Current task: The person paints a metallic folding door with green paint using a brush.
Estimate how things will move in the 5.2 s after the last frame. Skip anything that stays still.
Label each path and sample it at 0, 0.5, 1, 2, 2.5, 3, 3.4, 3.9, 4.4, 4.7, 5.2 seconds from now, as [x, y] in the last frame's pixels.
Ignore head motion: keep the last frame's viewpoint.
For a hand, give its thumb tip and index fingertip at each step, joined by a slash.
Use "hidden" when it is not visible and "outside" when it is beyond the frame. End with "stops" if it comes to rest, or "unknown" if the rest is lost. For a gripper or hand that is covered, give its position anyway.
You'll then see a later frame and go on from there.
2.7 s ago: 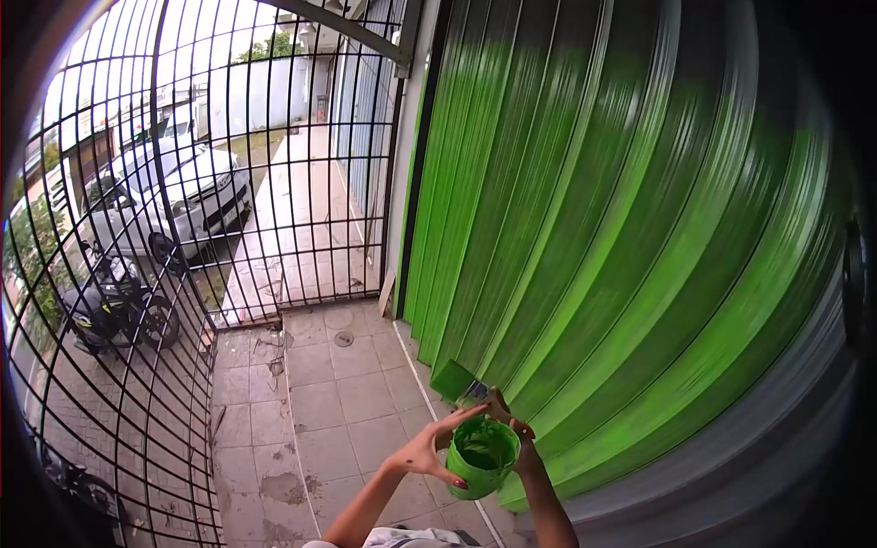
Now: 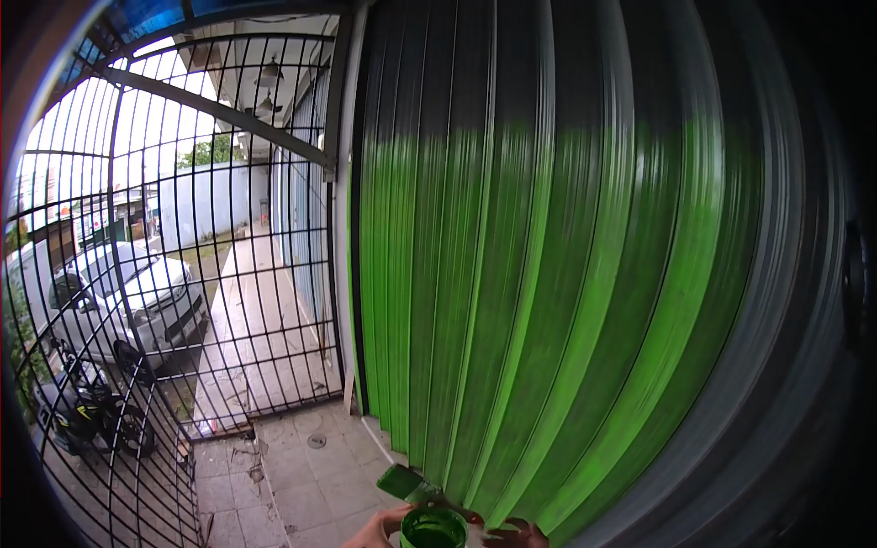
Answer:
green paint can: [433, 530] [444, 519] [455, 508] [443, 547] [410, 531] [400, 519] [408, 520] [409, 513] [412, 514] [413, 515] [420, 512]
paintbrush with orange-tipped handle: [430, 496] [431, 492] [431, 489] [441, 504] [527, 463] [497, 536] [475, 546] [471, 527] [458, 524] [460, 522] [473, 515]

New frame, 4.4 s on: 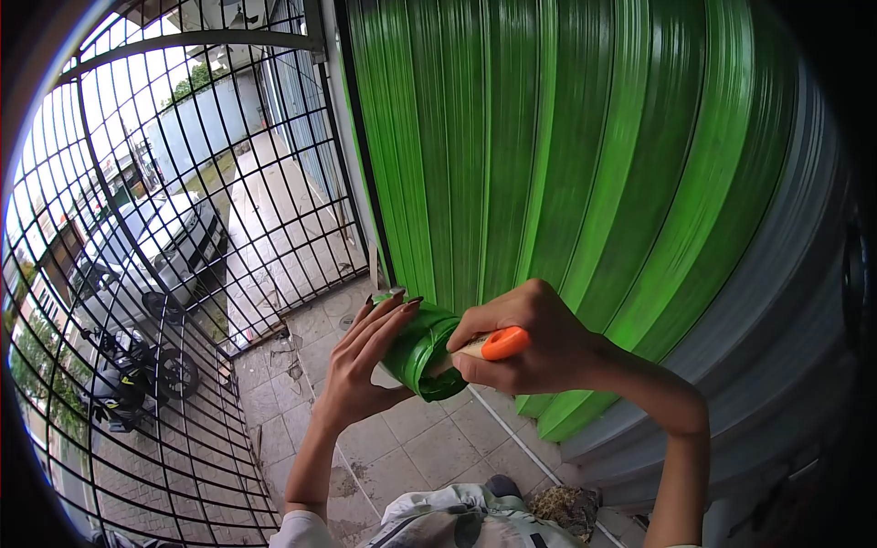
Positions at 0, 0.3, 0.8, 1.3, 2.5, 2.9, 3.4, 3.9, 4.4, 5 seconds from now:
green paint can: [422, 350] [423, 350] [434, 349] [455, 358] [683, 324] [723, 309] [711, 317] [690, 325] [689, 338] [689, 339]
paintbrush with orange-tipped handle: [473, 349] [474, 346] [491, 337] [519, 349] [760, 316] [827, 218] hidden hidden [775, 179] [763, 202]
right hand: [460, 365]/[464, 350] [467, 362]/[465, 349] [489, 340]/[479, 334] [529, 350]/[523, 343] [750, 319]/[757, 314] [832, 213]/[833, 204] unknown

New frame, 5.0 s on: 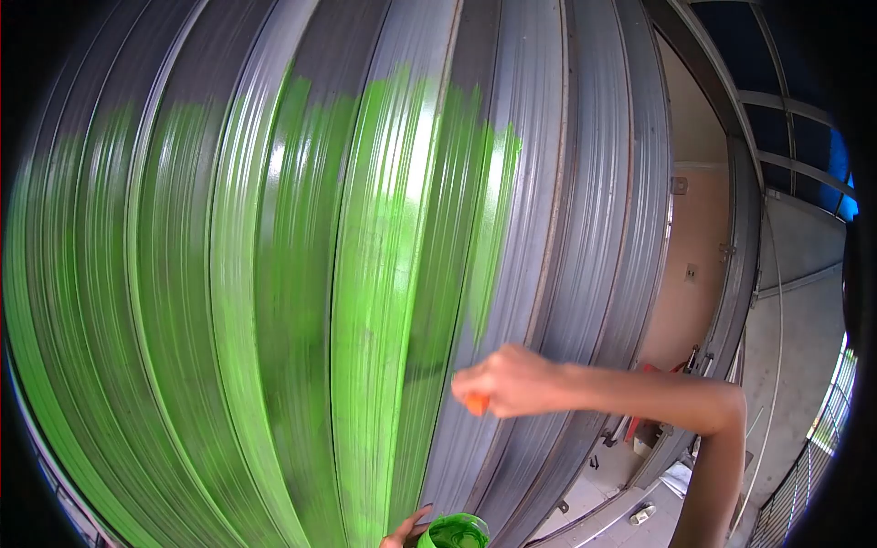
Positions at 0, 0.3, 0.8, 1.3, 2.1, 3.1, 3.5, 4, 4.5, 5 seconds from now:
green paint can: [455, 534] [459, 539] [447, 538] [444, 531] [453, 529] [426, 515] [434, 520] [425, 516] [451, 518] [459, 516]
paintbrush with orange-tipped handle: [469, 395] [504, 171] [512, 176] [505, 363] [559, 228] [509, 524] [493, 539] [492, 481] [586, 228] [536, 232]
left hand: outside/[428, 508] outside/[431, 510] outside/[422, 511] outside/[417, 506] outside/[426, 498] [425, 539]/[393, 460] [426, 543]/[413, 462] outside/[381, 458] outside/[411, 466] outside/[428, 466]
right hand: [483, 374]/[474, 383] [511, 193]/[494, 197] [516, 186]/[506, 196] [518, 343]/[510, 359] [566, 239]/[563, 247] [507, 529]/[489, 530] [483, 540]/[466, 542] [487, 484]/[484, 475] [577, 230]/[578, 230] [538, 241]/[537, 242]

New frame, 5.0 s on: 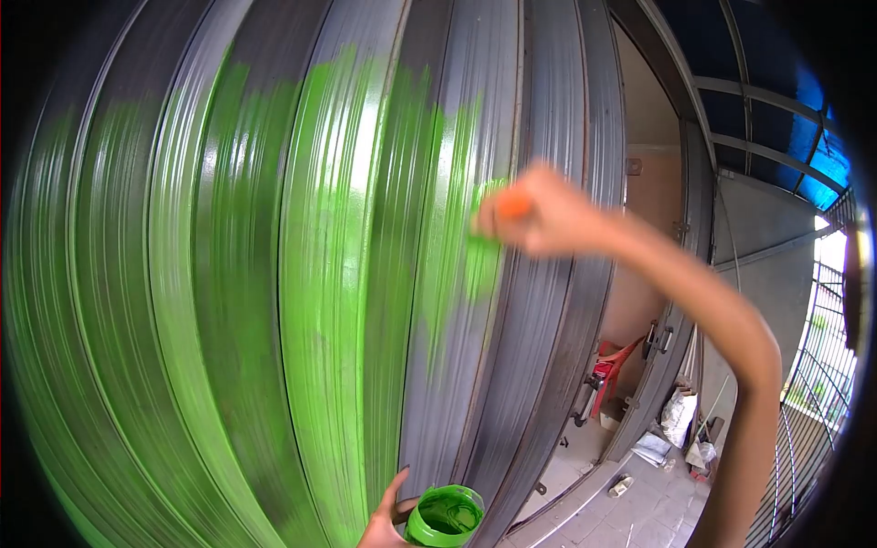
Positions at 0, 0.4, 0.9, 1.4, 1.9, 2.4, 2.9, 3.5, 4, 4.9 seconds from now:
green paint can: [444, 518] [435, 521] [438, 525] [445, 525] [434, 539] outside outside outside outside outside
paintbrush with orange-tipped handle: [496, 216] [471, 281] [507, 116] [522, 115] [485, 362] [460, 447] [445, 415] [445, 415] [429, 316] [415, 465]
left hand: outside/[403, 470] outside/[399, 476] outside/[399, 479] outside/[404, 481] outside/[393, 493] outside/[376, 508] outside/[363, 514] outside/[357, 518] outside/[354, 523] outside/[341, 528]
right hand: [499, 226]/[498, 227] [485, 285]/[471, 291] [508, 146]/[497, 150] [521, 142]/[511, 147] [498, 370]/[491, 371] [475, 443]/[468, 448] [451, 420]/[447, 422] [444, 423]/[444, 424] [426, 346]/[424, 343] [420, 466]/[416, 469]

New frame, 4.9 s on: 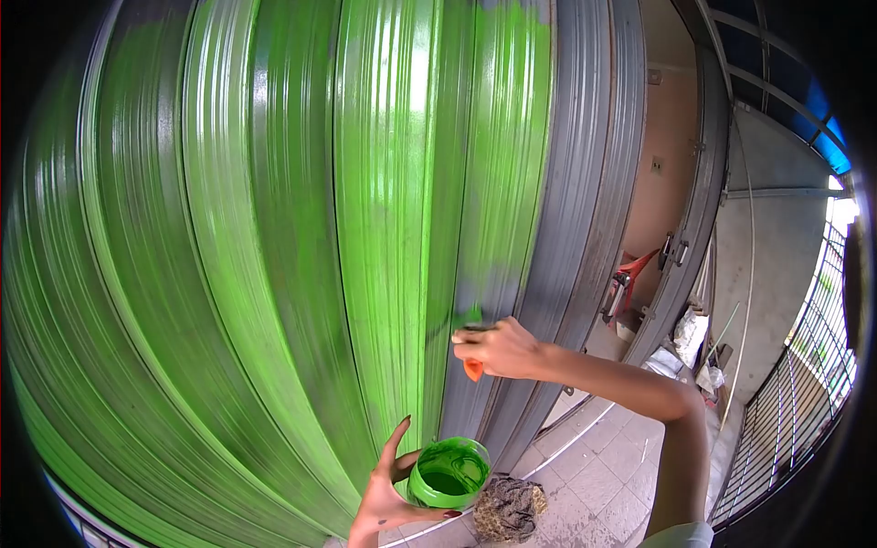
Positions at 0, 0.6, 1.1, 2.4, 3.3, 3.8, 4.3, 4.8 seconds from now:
green paint can: [448, 475] [444, 476] [453, 469] [514, 510] [412, 481] [408, 481] [422, 477] [428, 474]
paintbrush with orange-tipped handle: [471, 345] [485, 348] [564, 465] [567, 456] [485, 272] [461, 354] [480, 381] [512, 324]
left hand: [451, 513]/[404, 422] [451, 514]/[399, 424] [459, 498]/[411, 408] [530, 538]/[452, 460] [415, 517]/[372, 426] [413, 515]/[368, 427] [424, 512]/[386, 424] [428, 510]/[393, 420]
right hand: [476, 346]/[473, 349] [485, 355]/[488, 355] [575, 476]/[576, 475] [570, 445]/[574, 433] [489, 287]/[486, 291] [466, 360]/[455, 355] [486, 379]/[481, 379] [518, 334]/[513, 333]

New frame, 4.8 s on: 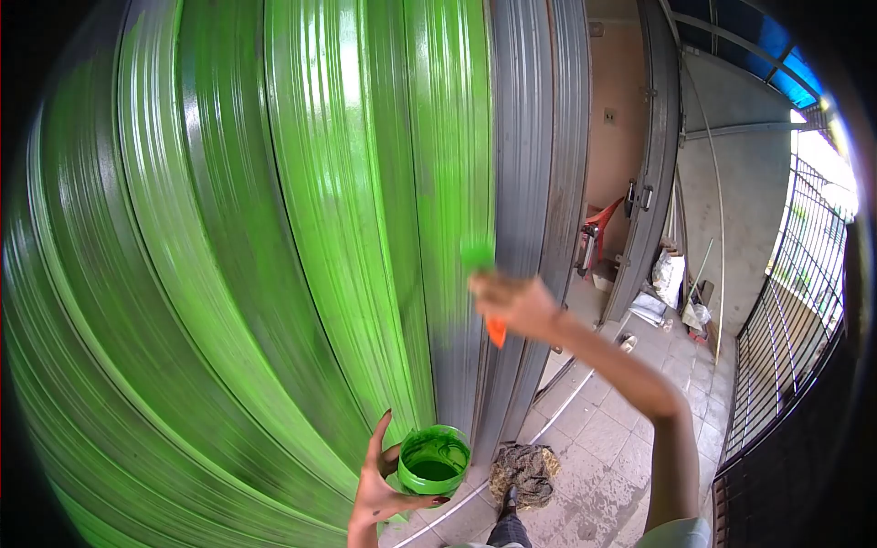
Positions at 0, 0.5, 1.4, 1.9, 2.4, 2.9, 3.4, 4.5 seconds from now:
green paint can: [433, 462] [429, 459] [417, 461] [412, 463] [408, 461] [392, 466] [395, 471] [413, 462]
paintbrush with orange-tipped handle: [486, 293] [505, 244] [489, 388] [464, 335] [462, 96] [431, 186] [459, 365] [497, 377]
left hand: [441, 498]/[386, 414] [440, 495]/[382, 413] [430, 496]/[372, 415] [428, 498]/[363, 416] [421, 498]/[360, 416] [409, 502]/[346, 423] [410, 505]/[349, 427] [426, 497]/[366, 418]
right hand: [495, 302]/[489, 303] [506, 267]/[506, 268] [492, 385]/[486, 384] [471, 345]/[462, 341] [461, 135]/[445, 129] [452, 192]/[433, 194] [465, 365]/[456, 363] [499, 382]/[500, 387]

